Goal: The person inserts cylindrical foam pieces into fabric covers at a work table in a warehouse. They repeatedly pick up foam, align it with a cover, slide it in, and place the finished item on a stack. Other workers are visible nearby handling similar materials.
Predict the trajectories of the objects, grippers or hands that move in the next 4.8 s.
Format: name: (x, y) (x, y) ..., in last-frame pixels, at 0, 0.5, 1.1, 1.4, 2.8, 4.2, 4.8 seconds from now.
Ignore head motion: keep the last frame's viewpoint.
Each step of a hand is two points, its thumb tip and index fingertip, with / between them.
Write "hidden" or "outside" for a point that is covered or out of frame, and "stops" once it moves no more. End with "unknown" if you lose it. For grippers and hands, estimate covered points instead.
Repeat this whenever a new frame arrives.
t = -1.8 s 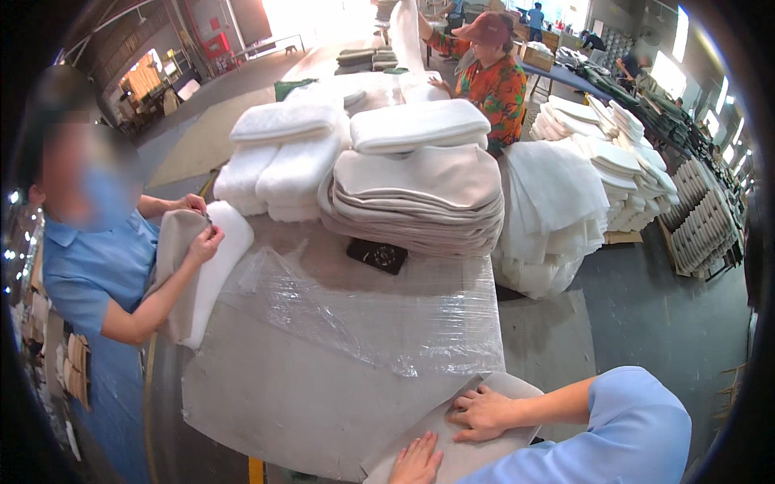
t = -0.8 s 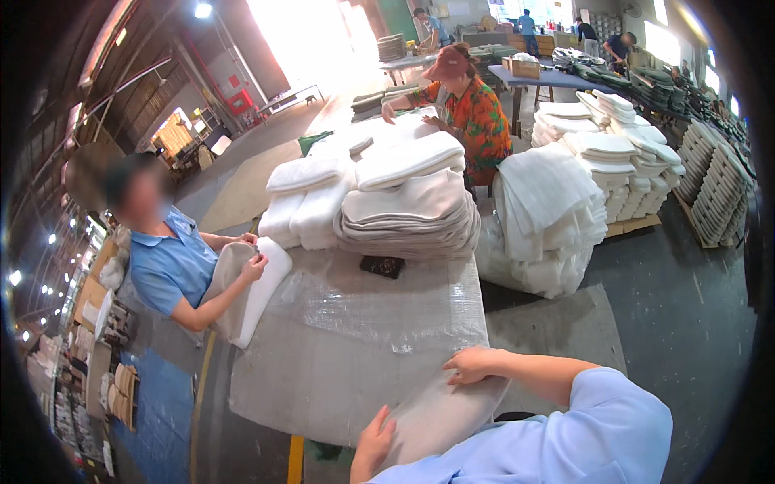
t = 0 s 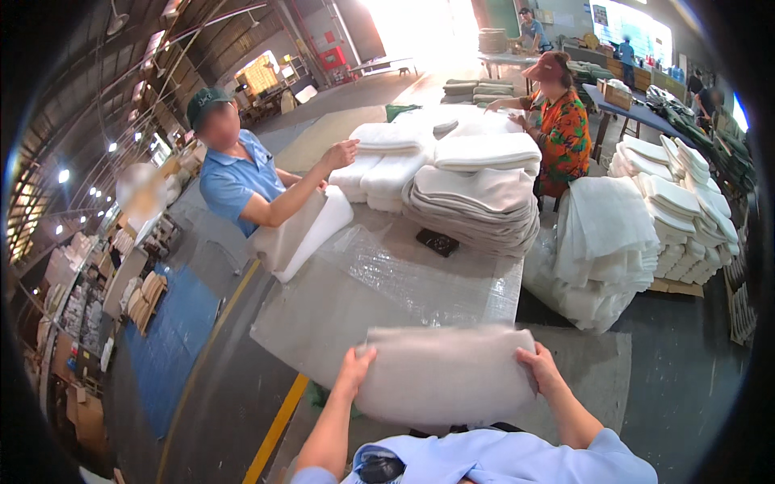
padded panel in gray fabric cover: (446, 375) (455, 330) (454, 327) (454, 331) (457, 291) (456, 261) (455, 268)
left hand: (372, 350)/(365, 349) (355, 248)/(373, 258) (353, 263)/(375, 251) (402, 291)/(397, 289) (415, 268)/(410, 269) (407, 247)/(406, 251) (373, 222)/(381, 226)
right hand: (513, 352)/(516, 345) (504, 411)/(525, 367) (502, 406)/(504, 361) (497, 394)/(487, 351) (390, 245)/(393, 250) (412, 241)/(415, 243) (407, 238)/(404, 241)

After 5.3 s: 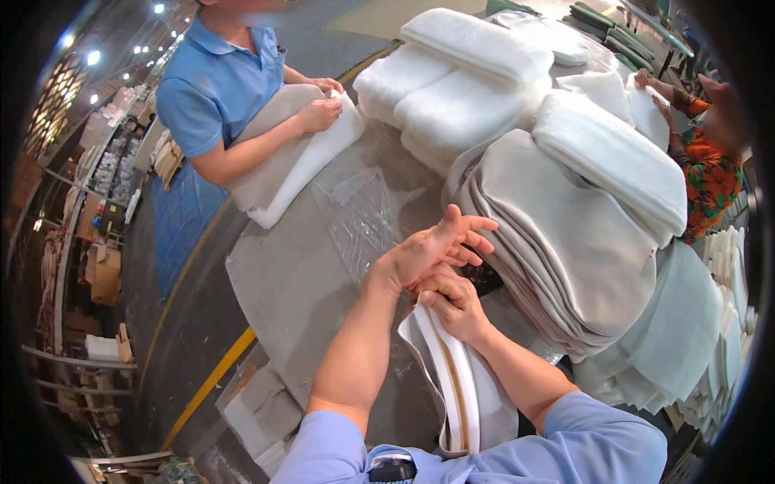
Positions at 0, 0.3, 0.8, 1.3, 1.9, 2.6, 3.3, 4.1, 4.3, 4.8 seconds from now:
padded panel in gray fabric cover: (458, 375) (458, 370) (466, 347) (463, 351) (461, 354) (459, 374) (427, 374) (421, 381) (409, 377) (428, 371)
left hand: (450, 201)/(490, 230) (437, 216)/(483, 224) (404, 244)/(424, 226) (410, 232)/(414, 210) (400, 184)/(421, 179) (496, 258)/(500, 248) (340, 279)/(360, 283) (416, 423)/(406, 391) (421, 441)/(410, 408) (431, 420)/(410, 382)
right hand: (419, 298)/(417, 294) (423, 306)/(422, 305) (447, 207)/(420, 212) (438, 217)/(413, 198) (417, 273)/(413, 266) (435, 296)/(433, 300) (461, 372)/(460, 337) (477, 258)/(456, 278) (445, 220)/(421, 241) (423, 313)/(458, 263)

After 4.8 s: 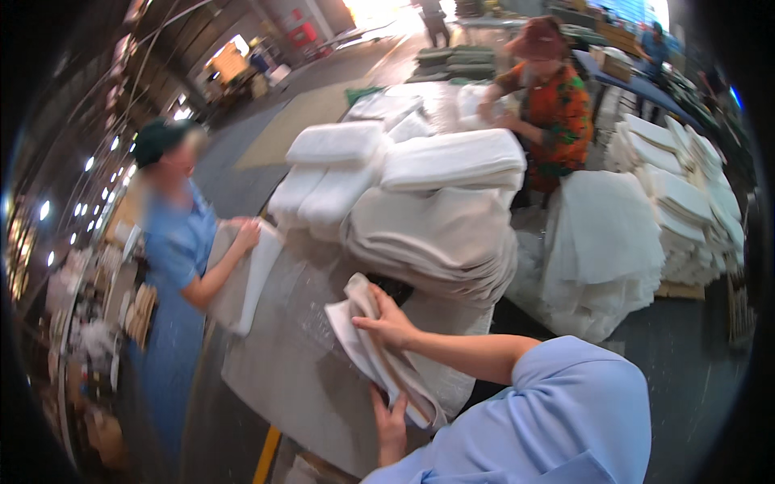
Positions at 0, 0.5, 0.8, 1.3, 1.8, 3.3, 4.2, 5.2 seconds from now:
padded panel in gray fabric cover: (383, 357) (392, 357) (390, 357) (388, 356) (387, 357) (318, 376) (328, 411) (345, 429)
left hand: (405, 393)/(378, 374) (350, 306)/(337, 289) (351, 294)/(348, 282) (346, 287)/(347, 285) (348, 301)/(348, 300) (347, 405)/(287, 365) (348, 449)/(289, 417) outside/(299, 470)
right hand: (356, 314)/(370, 281) (367, 293)/(368, 289) (363, 287)/(366, 293) (358, 298)/(367, 303) (364, 323)/(375, 325) (300, 292)/(284, 300) (340, 348)/(338, 355) (329, 435)/(327, 416)

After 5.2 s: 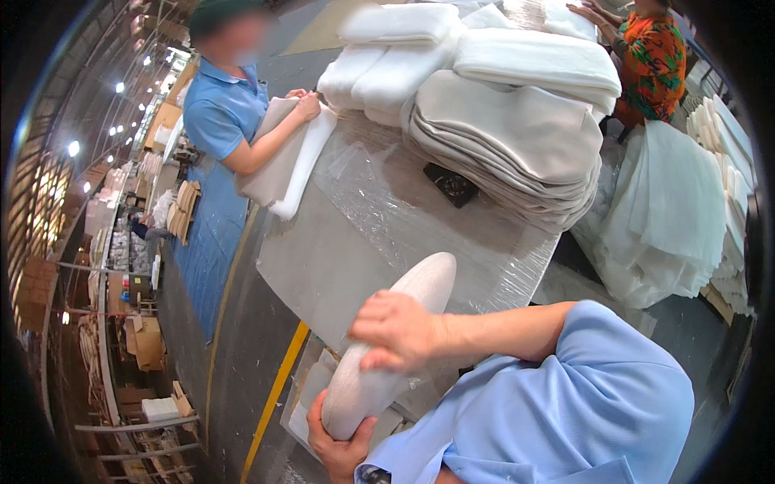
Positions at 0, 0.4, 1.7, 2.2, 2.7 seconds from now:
padded panel in gray fabric cover: (381, 351) (377, 344) (456, 283) (464, 295) (462, 285)
left hand: (377, 417)/(324, 392) (357, 419)/(310, 402) (458, 292)/(426, 266) (486, 236)/(462, 223) (453, 225)/(465, 221)
right hand: (363, 360)/(363, 333) (427, 243)/(425, 261) (470, 180)/(456, 204) (477, 192)/(462, 212) (476, 187)/(455, 202)

